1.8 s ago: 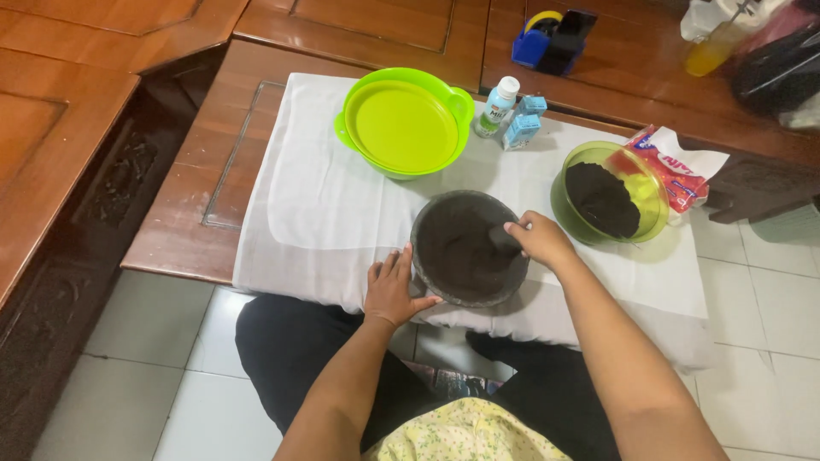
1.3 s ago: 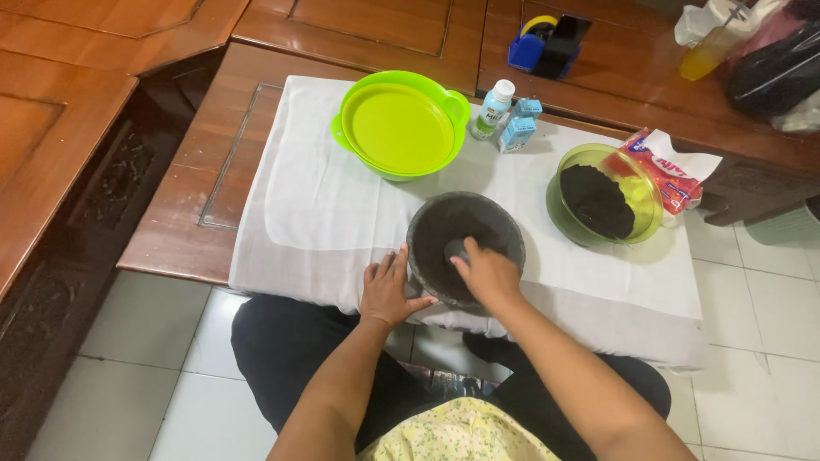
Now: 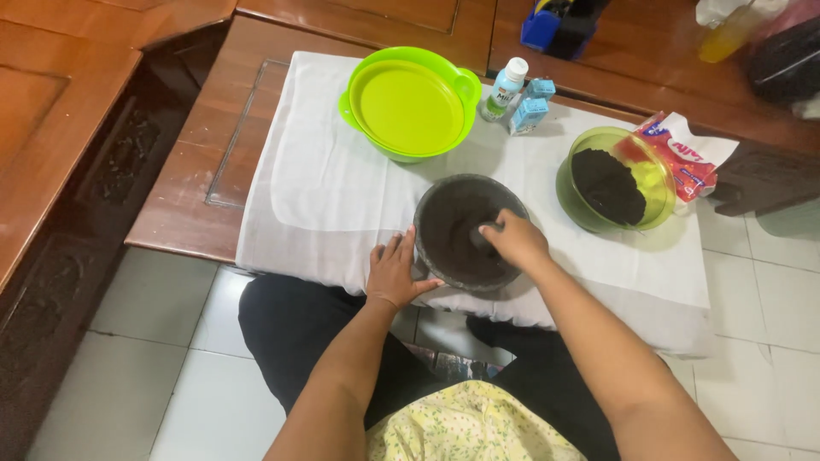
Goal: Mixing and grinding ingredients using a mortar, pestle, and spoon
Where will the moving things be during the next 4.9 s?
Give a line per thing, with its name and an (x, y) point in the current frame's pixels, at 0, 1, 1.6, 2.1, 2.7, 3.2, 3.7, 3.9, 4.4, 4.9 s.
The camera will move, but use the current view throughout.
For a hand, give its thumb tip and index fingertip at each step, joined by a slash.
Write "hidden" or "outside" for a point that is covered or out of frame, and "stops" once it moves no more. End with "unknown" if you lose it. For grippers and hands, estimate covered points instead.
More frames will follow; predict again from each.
dark stone pestle: (486, 234) (473, 258) (510, 253) (481, 257) (465, 243) (477, 247) (497, 207) (487, 219) (481, 229) (478, 231)
right hand: (484, 231)/(499, 228) (473, 270)/(474, 251) (508, 246)/(517, 248) (483, 247)/(488, 257) (465, 251)/(476, 237) (480, 239)/(488, 243) (496, 204)/(504, 203) (484, 214)/(490, 214) (482, 227)/(491, 225) (471, 225)/(480, 221)

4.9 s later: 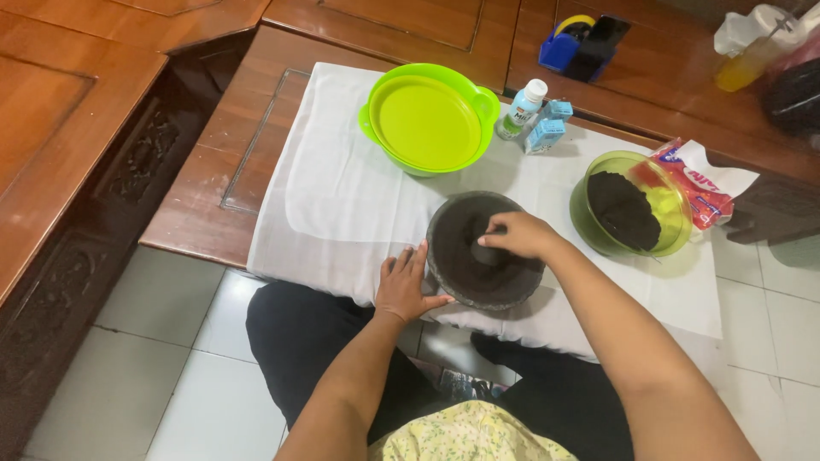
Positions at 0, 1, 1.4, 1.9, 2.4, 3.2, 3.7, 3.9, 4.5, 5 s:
dark stone pestle: (489, 247) (494, 231) (490, 223) (481, 230) (479, 216) (471, 234) (461, 227) (453, 237) (469, 257) (481, 278)
right hand: (483, 241)/(492, 237) (496, 231)/(510, 228) (490, 219)/(503, 216) (482, 231)/(495, 223) (481, 214)/(496, 214) (473, 229)/(486, 227) (462, 220)/(475, 222) (453, 236)/(467, 230) (468, 263)/(476, 246) (483, 287)/(483, 267)

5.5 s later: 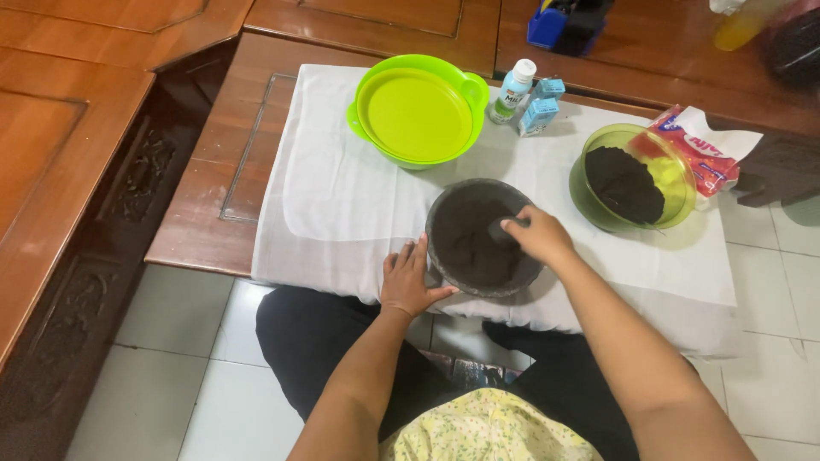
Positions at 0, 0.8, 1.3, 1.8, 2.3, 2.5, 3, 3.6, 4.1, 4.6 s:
dark stone pestle: (505, 229) (501, 244) (478, 242) (521, 241) (528, 242) (526, 241) (487, 246) stops
metal spoon: hidden hidden hidden hidden hidden hidden hidden (638, 202) (657, 212) (671, 206)
left hand: (457, 293)/(423, 234) (456, 290)/(422, 230) (451, 278)/(419, 228) (453, 276)/(424, 228) (452, 280)/(422, 229) (480, 273)/(464, 243) (494, 240)/(503, 254) (503, 270)/(491, 268) (499, 271)/(487, 263) (497, 268)/(483, 266)
right hand: (507, 225)/(518, 224) (500, 247)/(514, 235) (477, 246)/(488, 236) (534, 228)/(539, 242) (546, 229)/(554, 245) (539, 248)/(547, 252) (507, 265)/(517, 252) (659, 218)/(659, 218) (648, 222)/(646, 244) (636, 226)/(637, 232)

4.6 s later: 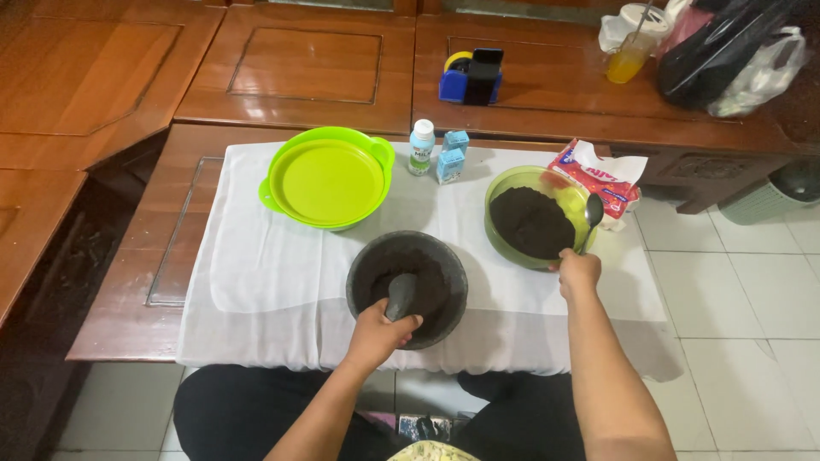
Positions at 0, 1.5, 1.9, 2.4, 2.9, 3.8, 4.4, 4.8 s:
dark stone pestle: (401, 297) (399, 299) (406, 300) (397, 296) (399, 301) (395, 298) (347, 188) (345, 185)
translucent green bowl of dark powder: (539, 218) (522, 249) stops
metal spoon: (589, 228) (430, 284) (431, 286) (423, 294) (430, 287) (428, 285) (461, 282) (462, 285)
left hand: (417, 321)/(406, 320) (389, 285)/(406, 304) (401, 291)/(405, 303) (379, 282)/(405, 300) (381, 287)/(410, 305) (375, 287)/(409, 301) (354, 201)/(336, 192) (352, 196)/(333, 195)
right hand: (563, 252)/(567, 257) (447, 308)/(438, 302) (445, 308)/(439, 303) (438, 319)/(429, 307) (441, 310)/(435, 300) (439, 313)/(430, 300) (472, 309)/(459, 300) (473, 311)/(467, 309)

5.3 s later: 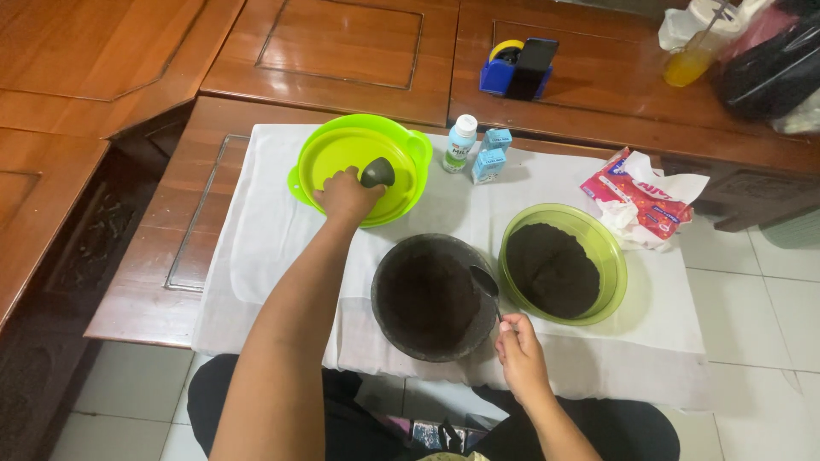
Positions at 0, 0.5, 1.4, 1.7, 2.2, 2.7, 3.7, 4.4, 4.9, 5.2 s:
dark stone mortar: (436, 297) (436, 297) (436, 297) (436, 297) (436, 297) (433, 303) (477, 309) (563, 218) (541, 216) (542, 218)
metal spoon: (493, 298) (474, 286) (485, 302) (466, 316) (487, 314) (463, 304) (528, 242) (539, 267) (569, 273) (539, 281)
left hand: (381, 190)/(357, 182) (392, 242)/(385, 257) (378, 277)/(375, 274) (371, 276)/(373, 276) (374, 266)/(380, 274) (399, 246)/(393, 267) (395, 299)/(418, 285) (507, 201)/(476, 185) (491, 200)/(461, 187) (497, 199)/(462, 187)
right hand: (504, 328)/(498, 324) (480, 305)/(476, 297) (510, 337)/(505, 314) (491, 359)/(484, 331) (501, 351)/(504, 341) (472, 333)/(466, 336) (553, 276)/(546, 282) (553, 302)/(550, 293) (584, 296)/(583, 294) (557, 307)/(557, 301)

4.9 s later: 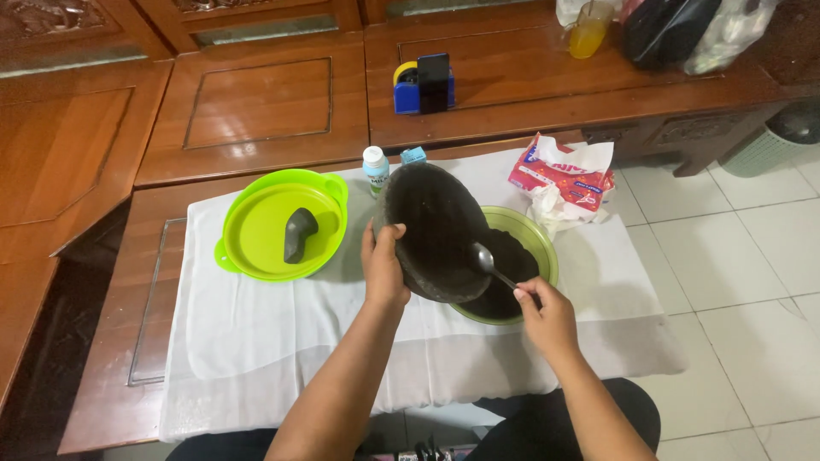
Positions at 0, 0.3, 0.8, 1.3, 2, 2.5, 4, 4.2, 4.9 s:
dark stone mortar: (437, 233) (437, 236) (436, 239) (443, 241) stops
metal spoon: (498, 274) (469, 289) (491, 287) (448, 287) (505, 268) (492, 272) (494, 278) (464, 301) (497, 301)
left hand: (396, 226)/(375, 217) (400, 225)/(375, 217) (400, 227)/(376, 219) (406, 236)/(392, 216) (415, 232)/(387, 221) (416, 233)/(388, 223) (413, 232)/(384, 222) stops
right hand: (517, 293)/(516, 291) (491, 311)/(491, 305) (519, 303)/(522, 301) (467, 307)/(464, 300) (524, 289)/(516, 286) (515, 296)/(507, 293) (512, 294)/(506, 293) (499, 313)/(494, 313) (523, 312)/(517, 311)

